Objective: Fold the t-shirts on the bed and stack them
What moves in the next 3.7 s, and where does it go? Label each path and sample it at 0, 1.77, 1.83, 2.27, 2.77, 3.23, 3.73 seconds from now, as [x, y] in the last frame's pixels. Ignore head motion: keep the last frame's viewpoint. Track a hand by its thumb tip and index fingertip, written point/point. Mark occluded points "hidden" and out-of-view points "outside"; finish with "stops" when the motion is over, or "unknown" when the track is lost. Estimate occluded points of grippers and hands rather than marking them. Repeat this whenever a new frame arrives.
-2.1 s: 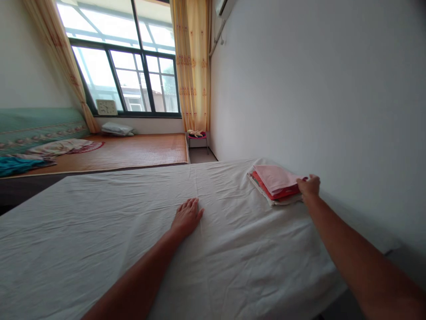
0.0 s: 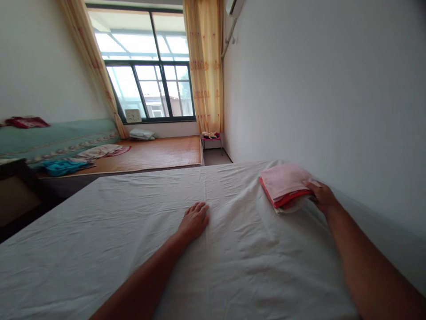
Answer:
light pink t-shirt: [286, 179] outside outside outside outside outside hidden
red printed t-shirt: [283, 198] [86, 253] [86, 253] [69, 271] outside outside outside
green and pink striped t-shirt: hidden [118, 217] [118, 217] [112, 214] [113, 166] [133, 175] [150, 202]
white t-shirt with small logo: [290, 208] [122, 186] [129, 189] [72, 240] stops
orange t-shirt: hidden [118, 255] [118, 255] [118, 255] [118, 255] [118, 255] [89, 246]
left hand: [208, 216]/[209, 207] outside outside [66, 243]/[77, 234] outside/[1, 166] outside [12, 240]/[4, 251]
right hand: [302, 183]/[304, 182] [164, 156]/[165, 158] [166, 160]/[168, 163] [115, 214]/[123, 214] [115, 142]/[123, 145] [129, 141]/[133, 144] [107, 236]/[111, 239]

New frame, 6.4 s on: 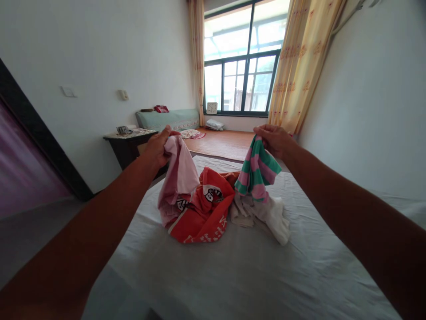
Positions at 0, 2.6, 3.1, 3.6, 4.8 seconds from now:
light pink t-shirt: [178, 176] [175, 205] stops
red printed t-shirt: [203, 210] [203, 210] [203, 210] [203, 210] [201, 223]
green and pink striped t-shirt: [256, 171] [203, 195] [203, 195] [203, 195] [211, 184]
white t-shirt with small logo: [273, 217] [231, 178] [222, 191] [214, 140] [197, 163]
beige t-shirt: [242, 212] [257, 191] [239, 182] [274, 171] [217, 163]
left hand: [174, 127]/[178, 135] [231, 197]/[231, 191] [222, 179]/[219, 183] [172, 123]/[173, 126] [193, 178]/[189, 169]
right hand: [254, 126]/[259, 131] [234, 140]/[239, 140] [239, 196]/[238, 192] [261, 119]/[256, 119] unknown

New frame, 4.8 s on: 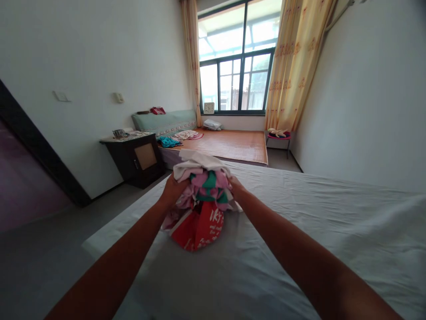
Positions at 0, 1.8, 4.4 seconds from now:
red printed t-shirt: [200, 226] [346, 236] [373, 250]
green and pink striped t-shirt: [209, 186] [200, 190] [200, 190]
white t-shirt with small logo: [194, 164] [204, 171] [204, 171]
beige t-shirt: [214, 164] [225, 171] [225, 171]
left hand: [190, 180]/[187, 170] [272, 206]/[267, 195] [282, 198]/[275, 194]

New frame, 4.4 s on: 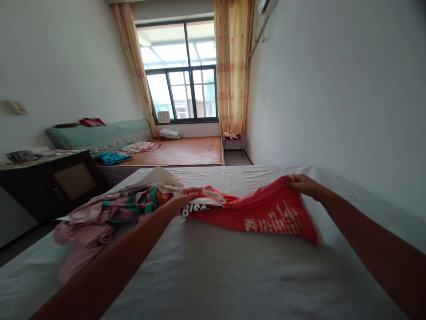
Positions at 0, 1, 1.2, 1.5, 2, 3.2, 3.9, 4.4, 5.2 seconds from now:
red printed t-shirt: [256, 212] [243, 212] [244, 213] [242, 210] [245, 197] stops
left hand: [202, 191]/[203, 189] [182, 248]/[193, 234] [180, 247]/[192, 238] [196, 221]/[200, 221] [197, 202]/[199, 193] [198, 195]/[204, 191] [182, 222]/[177, 219] unknown

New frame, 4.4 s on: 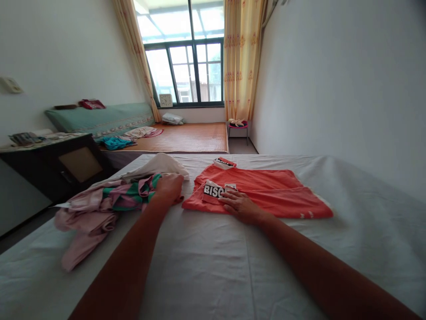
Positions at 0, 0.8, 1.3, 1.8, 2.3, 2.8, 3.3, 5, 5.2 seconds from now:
right hand: [225, 207]/[219, 201] [277, 189]/[274, 183] [303, 189]/[307, 190] [286, 173]/[286, 167] [285, 170]/[284, 169] [305, 191]/[299, 191] [308, 183]/[301, 180] [291, 187]/[291, 182] [292, 187]/[292, 182]

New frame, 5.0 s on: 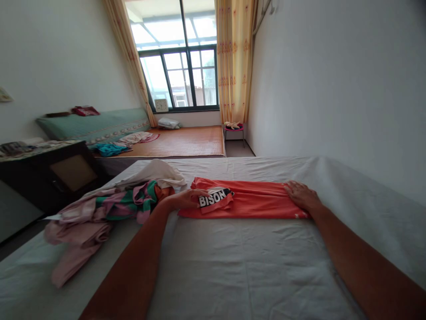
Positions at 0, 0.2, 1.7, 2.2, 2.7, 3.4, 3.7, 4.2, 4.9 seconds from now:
left hand: [201, 206]/[209, 195] [200, 204]/[210, 201] [206, 187]/[206, 180] [202, 181]/[206, 179] [203, 188]/[208, 182] [211, 194]/[216, 186] [215, 197]/[216, 189] [215, 197]/[215, 188] unknown

